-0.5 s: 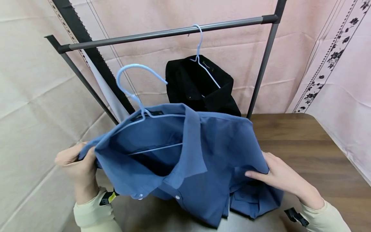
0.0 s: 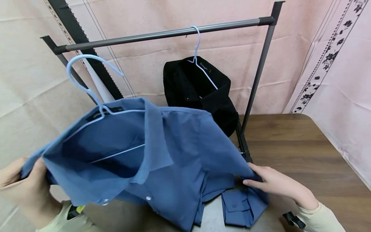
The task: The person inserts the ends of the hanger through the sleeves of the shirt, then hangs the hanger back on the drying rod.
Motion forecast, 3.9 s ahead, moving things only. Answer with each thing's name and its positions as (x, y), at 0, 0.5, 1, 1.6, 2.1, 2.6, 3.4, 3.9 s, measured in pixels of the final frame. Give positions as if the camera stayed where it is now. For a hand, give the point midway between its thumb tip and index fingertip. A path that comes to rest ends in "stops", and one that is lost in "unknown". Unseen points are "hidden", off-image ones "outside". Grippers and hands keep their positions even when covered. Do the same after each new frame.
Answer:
blue shirt on a light blue hanger: (159, 160) (136, 152) (144, 126) (162, 116) (169, 117) (175, 120) (185, 121) (186, 122)

